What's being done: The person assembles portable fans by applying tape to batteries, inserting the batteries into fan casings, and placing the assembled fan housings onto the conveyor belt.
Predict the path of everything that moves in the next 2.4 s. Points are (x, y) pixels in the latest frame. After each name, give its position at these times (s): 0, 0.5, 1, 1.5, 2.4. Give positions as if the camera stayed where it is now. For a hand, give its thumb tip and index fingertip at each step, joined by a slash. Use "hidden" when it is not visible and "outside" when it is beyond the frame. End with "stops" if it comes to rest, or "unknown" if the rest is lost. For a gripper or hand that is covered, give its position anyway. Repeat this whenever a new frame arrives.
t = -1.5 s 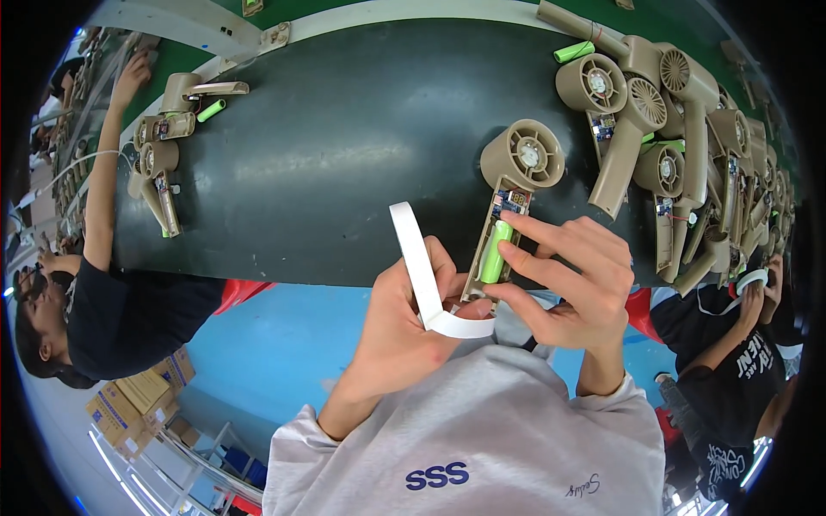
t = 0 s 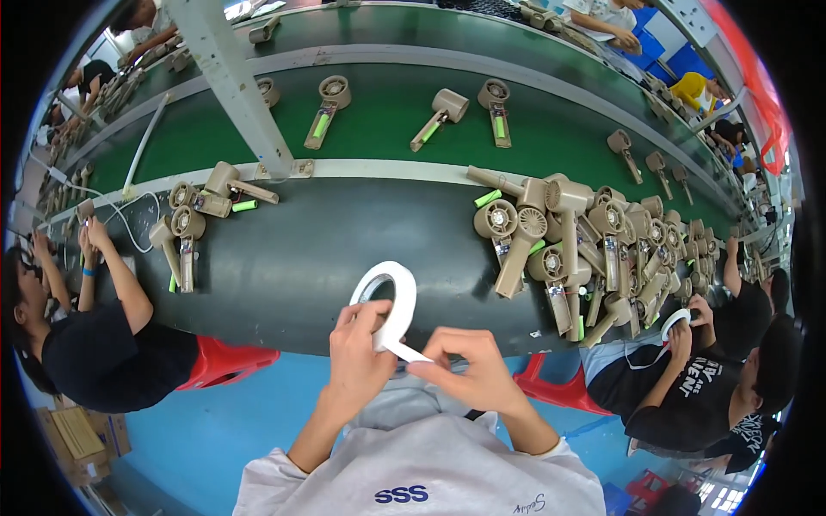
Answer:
white tape roll: (385, 303) (410, 233) (402, 223) (375, 313) (375, 299)
beige fan casing: (625, 152) (625, 152) (612, 154) (477, 265) (406, 264)
green battery: hidden (654, 143) hidden hidden (443, 313)
left hand: (401, 330)/(387, 304) (461, 254)/(463, 255) (439, 233)/(429, 233) (431, 321)/(424, 321) (422, 313)/(415, 304)
right hand: (416, 368)/(420, 367) (595, 313)/(580, 307) (602, 154)/(617, 142) (469, 281)/(493, 245) (446, 310)/(432, 301)

